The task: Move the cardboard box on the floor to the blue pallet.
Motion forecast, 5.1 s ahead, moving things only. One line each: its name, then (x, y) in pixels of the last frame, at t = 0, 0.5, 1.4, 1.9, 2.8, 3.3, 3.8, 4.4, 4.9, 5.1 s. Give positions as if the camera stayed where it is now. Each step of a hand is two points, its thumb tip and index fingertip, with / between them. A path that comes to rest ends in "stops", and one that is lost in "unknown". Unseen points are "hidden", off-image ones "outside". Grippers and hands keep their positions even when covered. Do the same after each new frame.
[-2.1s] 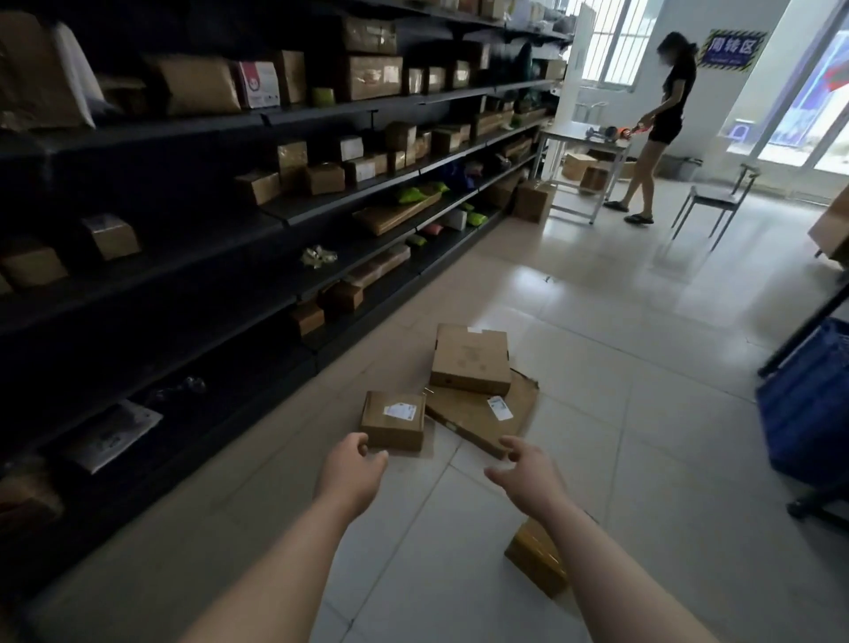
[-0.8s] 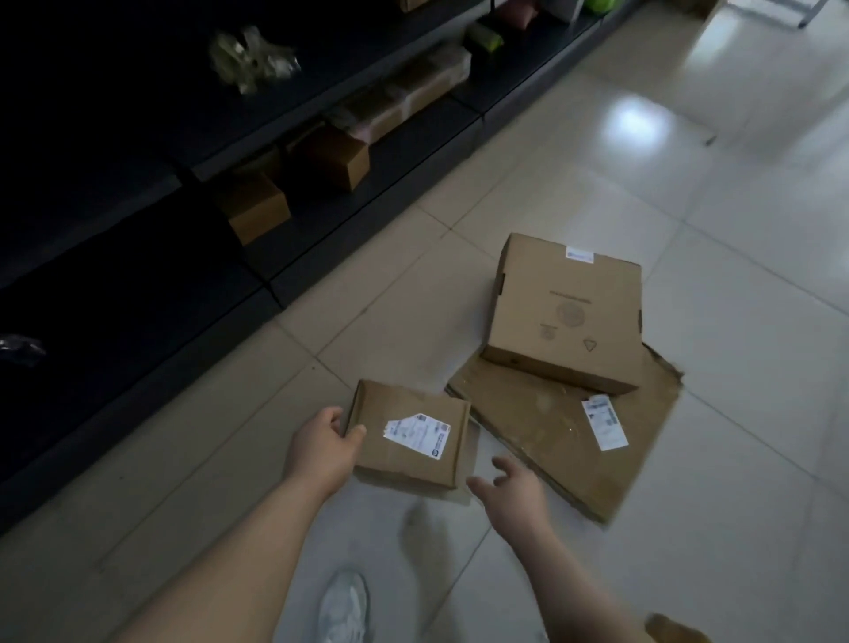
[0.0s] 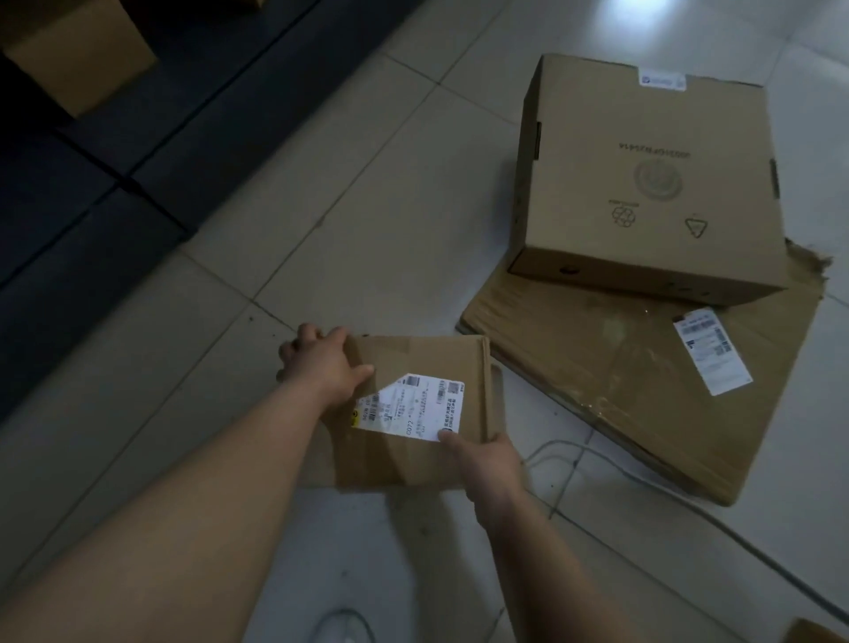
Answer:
small cardboard box with torn white label: (409, 411) (275, 441) hidden hidden hidden hidden hidden hidden hidden hidden
left hand: (371, 361)/(345, 326) (164, 422)/(121, 397) unknown
right hand: (440, 433)/(466, 438) (318, 428)/(372, 400) unknown

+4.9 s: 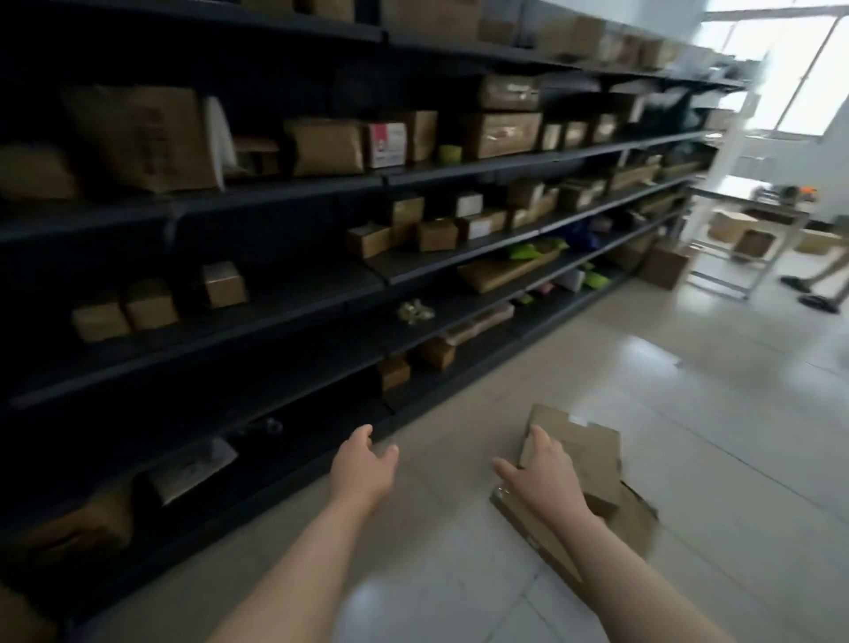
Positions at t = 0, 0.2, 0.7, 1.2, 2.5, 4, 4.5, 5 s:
left hand: (392, 442)/(366, 420) (478, 453)/(455, 428) (650, 619)/(624, 572) outside outside outside outside outside
right hand: (493, 454)/(535, 423) (588, 493)/(641, 477) outside outside outside outside outside outside

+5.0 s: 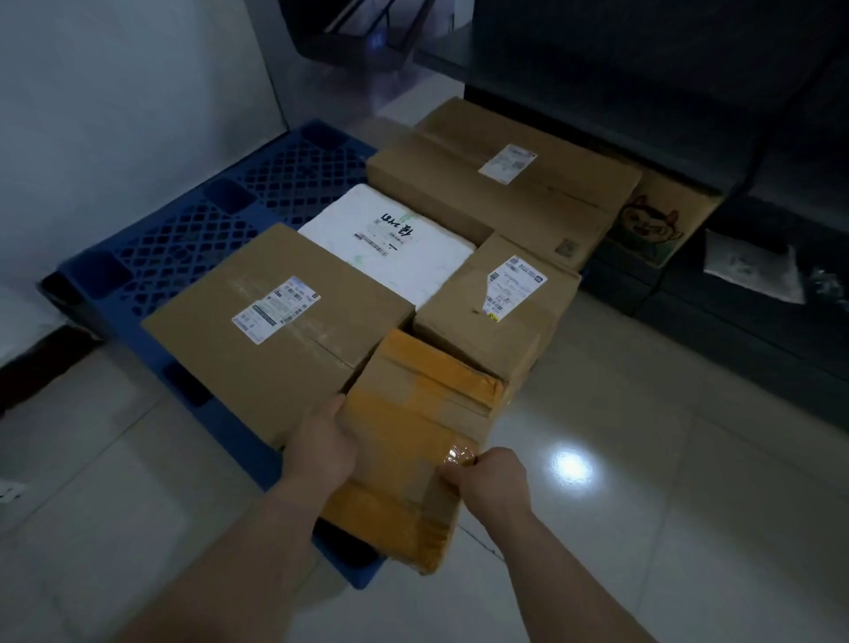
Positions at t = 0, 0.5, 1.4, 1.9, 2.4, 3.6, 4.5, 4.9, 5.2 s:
box wrapped in orange tape: (411, 447) (398, 433) (391, 444) (393, 438) (392, 440) hidden hidden hidden hidden
left hand: (348, 421)/(342, 390) (353, 411)/(332, 379) (337, 407)/(329, 388) (343, 409)/(336, 387) (344, 416)/(334, 392) unknown
right hand: (444, 465)/(467, 474) (430, 460)/(441, 471) (436, 464)/(442, 477) (438, 468)/(444, 471) (438, 459)/(450, 464) unknown

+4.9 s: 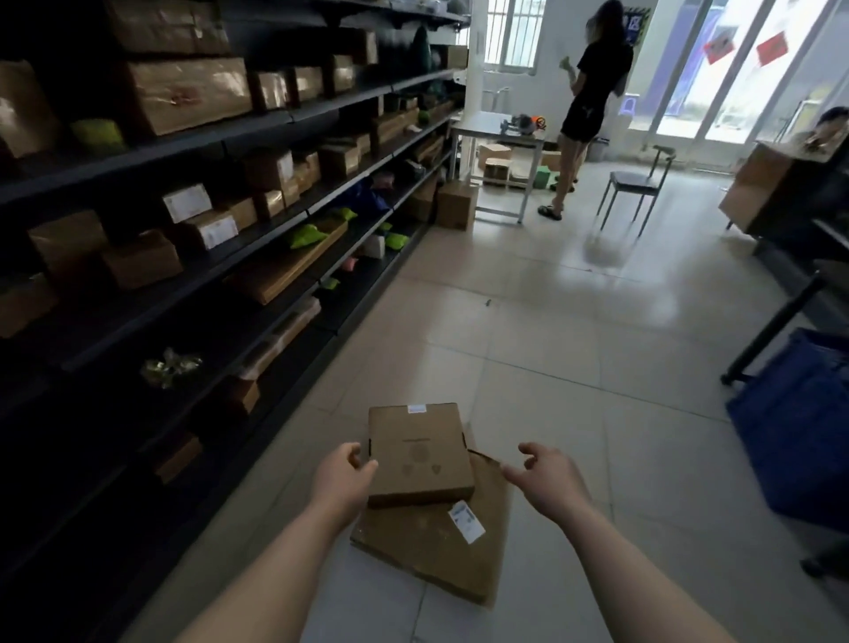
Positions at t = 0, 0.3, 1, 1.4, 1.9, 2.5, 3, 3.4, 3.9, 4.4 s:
square cardboard box with recycling symbols: (419, 452) (419, 452) (419, 452) (421, 453) (416, 450) (341, 405) (139, 487) hidden hidden hidden
left hand: (374, 462)/(358, 441) (394, 426)/(379, 421) (394, 445)/(380, 442) (385, 466)/(365, 463) (383, 468)/(366, 467) (301, 443)/(281, 446) outside unknown
right hand: (500, 464)/(519, 445) (498, 430)/(513, 422) (469, 433)/(481, 427) (455, 461)/(469, 457) (447, 463)/(461, 462) (388, 402)/(403, 399) (234, 422)/(259, 399) outside unknown

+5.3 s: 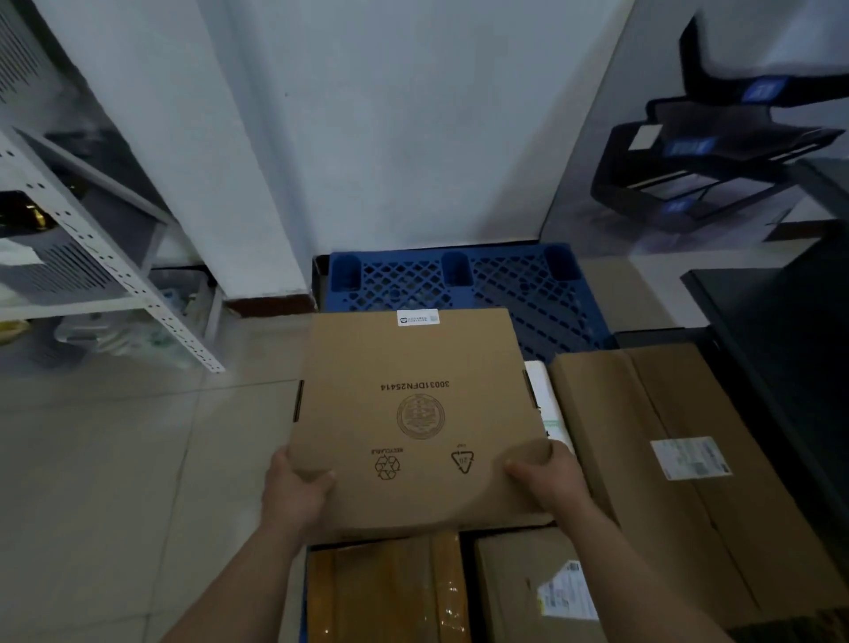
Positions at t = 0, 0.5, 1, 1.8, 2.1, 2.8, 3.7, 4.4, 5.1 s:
square cardboard box with recycling symbols: (419, 419) (408, 438) (404, 439) (403, 443) (404, 443) (395, 444) stops
left hand: (335, 472)/(298, 447) (339, 492)/(298, 471) (336, 494)/(296, 473) (340, 503)/(296, 482) (338, 504)/(293, 485) (399, 477)/(387, 468) unknown
right hand: (507, 465)/(530, 450) (483, 475)/(508, 459) (478, 480)/(505, 464) (477, 486)/(499, 468) (477, 486)/(497, 470) (554, 476)/(569, 466) unknown

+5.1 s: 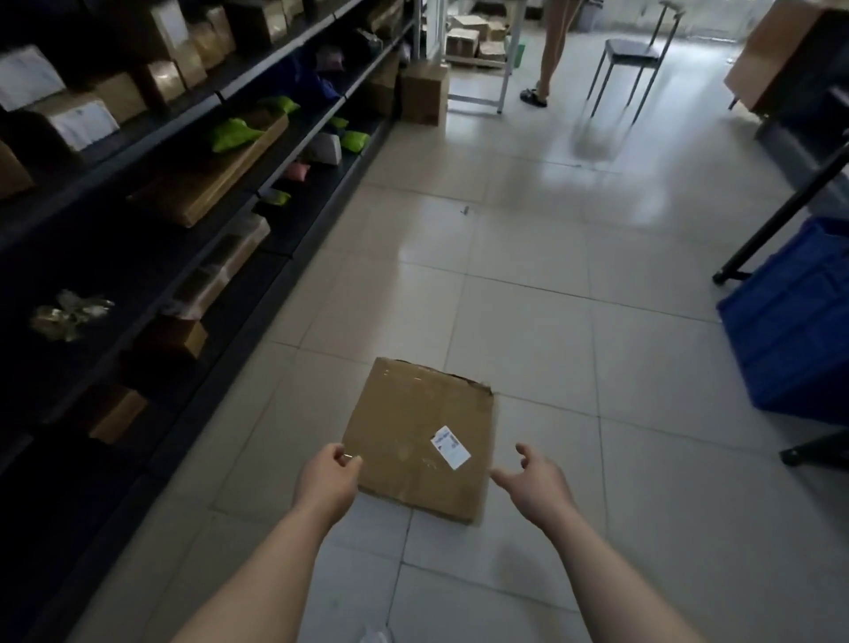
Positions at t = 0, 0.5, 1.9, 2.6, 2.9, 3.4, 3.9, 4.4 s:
large flat worn cardboard box: (421, 437) (421, 437) (344, 421) outside hidden hidden hidden hidden
left hand: (358, 460)/(343, 452) (377, 451)/(362, 445) (302, 466)/(262, 483) unknown
right hand: (489, 468)/(519, 443) (469, 455)/(492, 450) (385, 425)/(427, 393) outside unknown

